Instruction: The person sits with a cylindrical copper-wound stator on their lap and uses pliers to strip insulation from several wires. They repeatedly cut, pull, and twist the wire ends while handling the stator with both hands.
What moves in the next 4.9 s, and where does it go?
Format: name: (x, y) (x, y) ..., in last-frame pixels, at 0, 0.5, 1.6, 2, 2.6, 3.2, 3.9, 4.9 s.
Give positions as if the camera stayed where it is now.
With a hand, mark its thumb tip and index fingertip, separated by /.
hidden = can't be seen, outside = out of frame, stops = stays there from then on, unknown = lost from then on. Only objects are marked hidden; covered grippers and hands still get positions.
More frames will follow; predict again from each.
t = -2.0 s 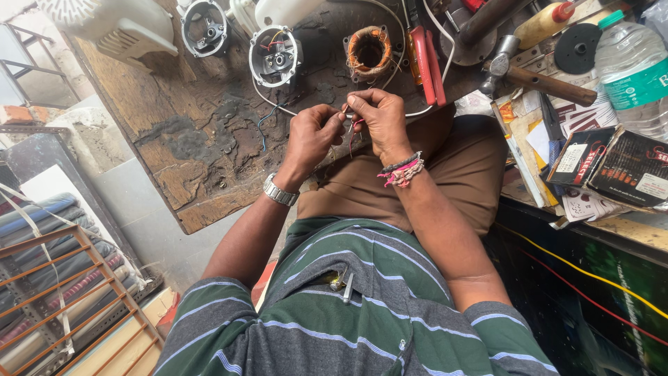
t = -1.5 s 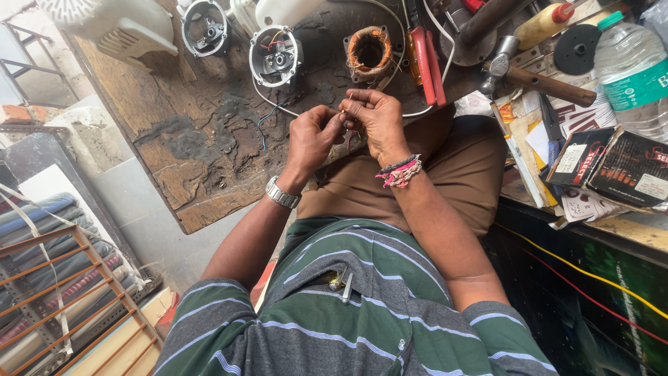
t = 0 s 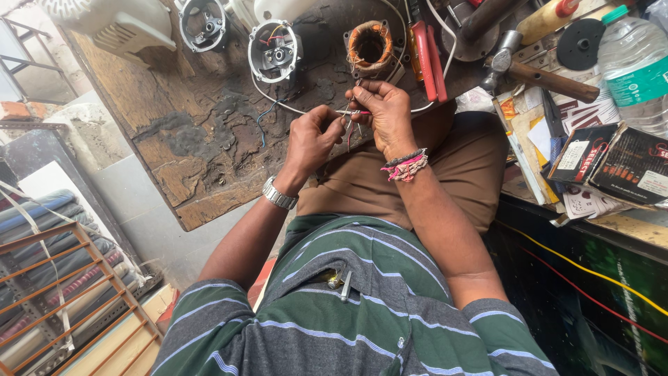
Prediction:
thin yellow wire: (345, 113) (342, 112) (347, 112) (349, 114) (349, 115) (325, 114) (300, 114) (300, 109)
left hand: (343, 119)/(340, 124) (341, 121)/(338, 120) (344, 118)/(340, 111) (346, 119)/(344, 113) (343, 119)/(342, 116) (335, 116)/(333, 113) (353, 107)/(352, 112) (334, 90)/(342, 105)
right hand: (357, 89)/(356, 87) (352, 96)/(352, 92) (356, 108)/(357, 105) (358, 105)/(359, 110) (359, 110)/(359, 121) (377, 107)/(371, 115) (360, 102)/(355, 106) (417, 132)/(412, 134)

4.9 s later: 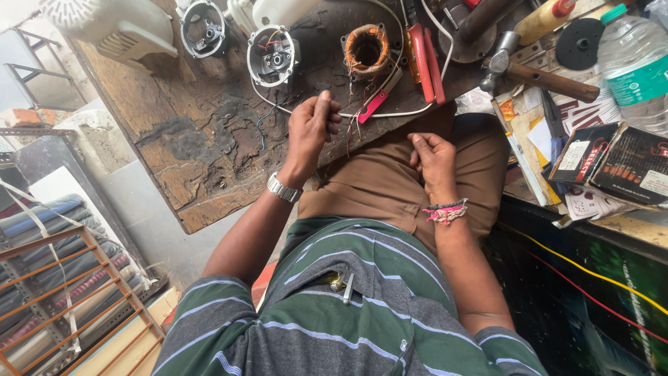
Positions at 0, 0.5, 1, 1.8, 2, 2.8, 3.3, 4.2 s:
thin red wire: (350, 139) (350, 139) hidden hidden hidden (363, 143) (362, 147) (359, 147)
left hand: (329, 96)/(338, 110) (342, 123)/(339, 130) (352, 118)/(346, 115) (372, 102)/(361, 87) (372, 97)/(362, 86) (366, 99)/(364, 106) (365, 100)/(367, 104) (363, 102)/(366, 98)
right hand: (414, 135)/(409, 137) (408, 133)/(404, 134) (408, 134)/(404, 134) (408, 132)/(405, 133) (406, 132)/(403, 130) (377, 82)/(368, 85) (375, 82)/(369, 84) (406, 85)/(422, 79)

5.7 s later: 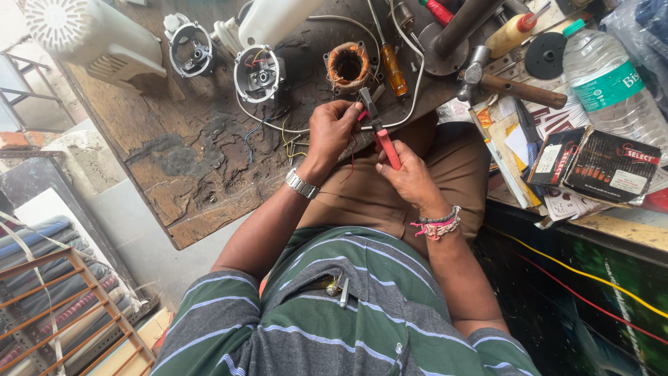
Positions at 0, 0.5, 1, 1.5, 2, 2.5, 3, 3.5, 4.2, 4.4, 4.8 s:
red-handled pliers: (381, 133) (379, 134) (378, 135) (376, 137) (377, 136) (376, 139) (379, 141) (377, 141) (382, 138) (402, 126) (406, 76)
thin red wire: (352, 159) (350, 160) (348, 163) (348, 164) (349, 149) stops
left hand: (360, 104)/(362, 112) (358, 105)/(359, 110) (356, 105)/(355, 107) (356, 106)/(354, 109) (352, 108)/(357, 114) (354, 108)/(356, 115) (355, 110)/(359, 114) (353, 113)/(356, 113) stops
right hand: (377, 166)/(381, 156) (379, 165)/(379, 156) (380, 166)/(380, 156) (382, 164)/(384, 159) (381, 165)/(381, 155) (382, 166)/(384, 160) (391, 167)/(388, 160) (392, 168)/(388, 161) (389, 173)/(386, 162) (397, 156)/(399, 144) (394, 105)/(409, 76)

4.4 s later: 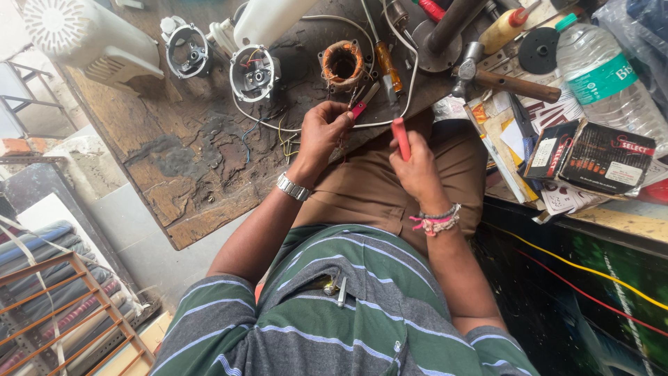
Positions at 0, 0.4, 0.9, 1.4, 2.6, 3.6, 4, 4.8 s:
red-handled pliers: (398, 124) (400, 75) (406, 84) stops
thin red wire: (344, 143) (346, 145) (348, 116) (353, 123) (345, 115) stops
right hand: (394, 154)/(395, 143) (390, 103)/(404, 74) (354, 91)/(351, 99) (354, 96)/(356, 104) (353, 98)/(350, 104) (353, 96)/(351, 100) (358, 81)/(355, 88) (353, 97)/(353, 100)

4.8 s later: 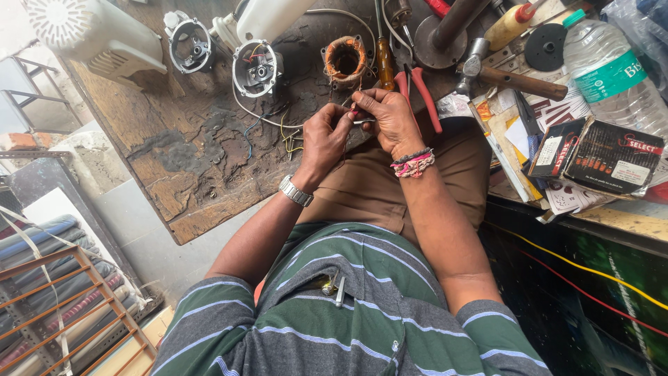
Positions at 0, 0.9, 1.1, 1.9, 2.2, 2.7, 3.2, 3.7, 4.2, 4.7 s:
red-handled pliers: (411, 82) (414, 83) (414, 81) (375, 145) (371, 130) (370, 125) (420, 126) (415, 86) stops
thin red wire: (349, 110) (346, 110) (347, 107) (346, 106) (347, 109) (346, 109) (278, 126) (213, 142) stops
left hand: (351, 115)/(348, 116) (348, 116)/(344, 112) (347, 115)/(344, 112) (345, 111)/(342, 110) (346, 111)/(346, 110) (343, 112)/(341, 111) (234, 120)/(229, 123) (339, 105)/(327, 99) (360, 96)/(350, 103) (346, 96)/(354, 106)
right hand: (359, 95)/(358, 98) (399, 129)/(414, 98) (418, 122)/(422, 102) (385, 170)/(379, 162) (379, 153)/(371, 143) (376, 153)/(371, 143) (410, 155)/(414, 149) (398, 119)/(416, 86) (383, 117)/(388, 100) (362, 85)/(358, 99)

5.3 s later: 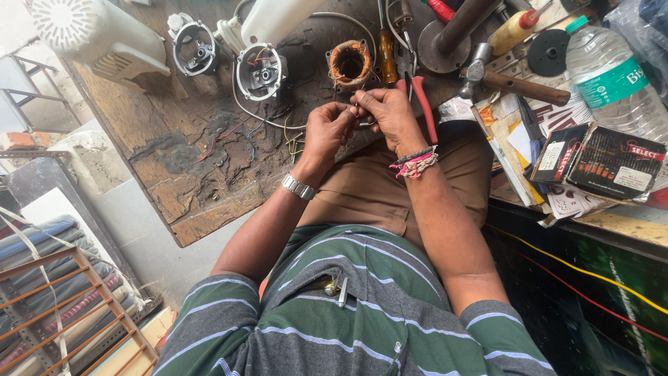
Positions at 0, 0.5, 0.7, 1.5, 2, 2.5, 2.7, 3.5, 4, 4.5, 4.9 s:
left hand: (354, 107)/(357, 116) (355, 106)/(355, 113) (347, 96)/(355, 105) (361, 89)/(364, 95) (346, 94)/(359, 104) (357, 114)/(360, 107) (353, 116)/(355, 112) (349, 115)/(348, 108) (350, 112)/(346, 111) (351, 113)/(342, 122) (338, 110)/(336, 110)
right hand: (358, 94)/(354, 101) (359, 95)/(354, 103) (361, 98)/(356, 107) (352, 131)/(348, 135) (371, 136)/(371, 141) (378, 111)/(381, 101) (371, 115)/(371, 109) (361, 110)/(362, 103) (361, 110)/(361, 109) (362, 113)/(363, 119) (380, 111)/(378, 112)

